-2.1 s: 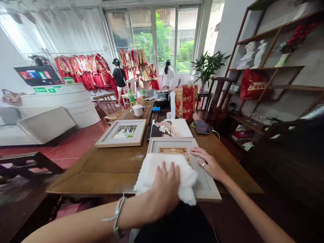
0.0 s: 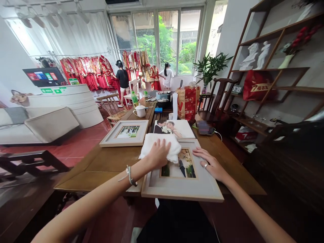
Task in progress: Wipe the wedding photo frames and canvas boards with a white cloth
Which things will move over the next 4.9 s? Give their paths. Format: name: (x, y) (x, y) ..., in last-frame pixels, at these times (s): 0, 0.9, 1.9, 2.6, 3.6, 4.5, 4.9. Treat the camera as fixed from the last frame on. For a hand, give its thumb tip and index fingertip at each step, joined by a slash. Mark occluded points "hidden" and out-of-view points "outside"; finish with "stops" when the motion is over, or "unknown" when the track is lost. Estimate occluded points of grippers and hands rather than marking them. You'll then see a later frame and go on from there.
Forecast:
white cloth: (160, 146) (160, 150) (174, 164) (152, 165) (157, 163) (166, 161) (165, 145)
left hand: (161, 159)/(170, 144) (160, 162)/(169, 146) (181, 180)/(190, 159) (152, 181)/(164, 157) (160, 176)/(167, 154) (170, 176)/(178, 156) (170, 155)/(176, 141)

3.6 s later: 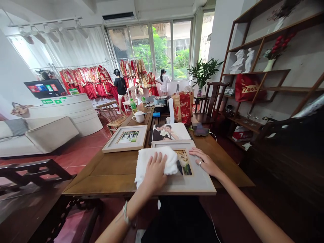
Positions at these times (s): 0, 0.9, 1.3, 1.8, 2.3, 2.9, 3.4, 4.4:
white cloth: (157, 164) (165, 162) (164, 147) (165, 175) (172, 149) (178, 177) (179, 143) (155, 166)
left hand: (160, 176)/(166, 156) (170, 175)/(177, 157) (169, 157)/(174, 143) (174, 189)/(177, 168) (181, 158)/(181, 145) (188, 192)/(194, 172) (184, 149)/(190, 141) (153, 182)/(161, 160)

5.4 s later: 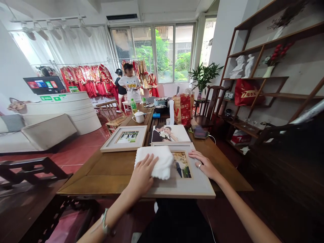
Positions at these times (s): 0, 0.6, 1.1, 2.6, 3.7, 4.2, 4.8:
white cloth: (154, 161) (155, 170) (160, 160) (160, 144) (186, 183) (163, 161) (180, 146)
left hand: (145, 178)/(158, 158) (151, 188)/(165, 167) (158, 173)/(165, 154) (159, 154)/(165, 139) (187, 205)/(201, 179) (166, 170)/(175, 157) (182, 153)/(186, 150)

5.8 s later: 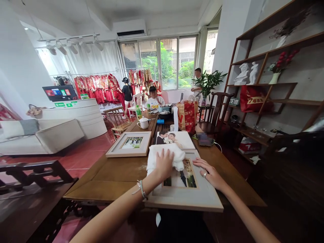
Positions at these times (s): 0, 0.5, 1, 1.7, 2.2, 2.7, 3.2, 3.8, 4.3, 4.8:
white cloth: (166, 157) (161, 203) (161, 159) (162, 161) (171, 194) (172, 159) (178, 154) (190, 203) (173, 163) (156, 195)
left hand: (168, 166)/(174, 154) (158, 230)/(172, 196) (157, 169)/(162, 157) (160, 174)/(164, 157) (170, 213)/(178, 186) (174, 168)/(177, 155) (181, 160)/(187, 157) (183, 229)/(209, 213) (177, 174)/(184, 161) (158, 219)/(171, 189)

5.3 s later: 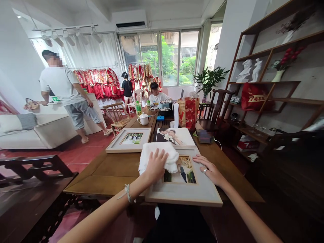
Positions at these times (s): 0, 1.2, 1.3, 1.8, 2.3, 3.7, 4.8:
white cloth: (159, 157) (155, 186) (161, 199) (162, 151) (189, 187) (161, 179) (166, 158)
left hand: (159, 169)/(168, 154) (148, 208)/(168, 183) (145, 226)/(172, 196) (161, 163)/(170, 149) (191, 209)/(208, 192) (157, 202)/(173, 176) (168, 166)/(174, 162)

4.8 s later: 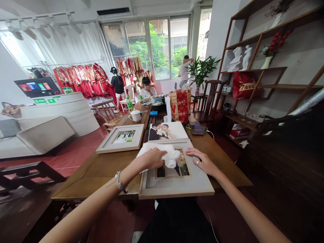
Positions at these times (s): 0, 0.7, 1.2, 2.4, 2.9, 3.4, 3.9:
white cloth: (159, 154) (175, 150) (174, 148) (160, 143) (171, 145) (152, 199) (152, 146)
left hand: (161, 161)/(168, 157) (181, 148)/(183, 147) (181, 149)/(180, 145) (164, 152)/(169, 138) (175, 153)/(180, 143) (142, 232)/(165, 189) (147, 157)/(157, 145)

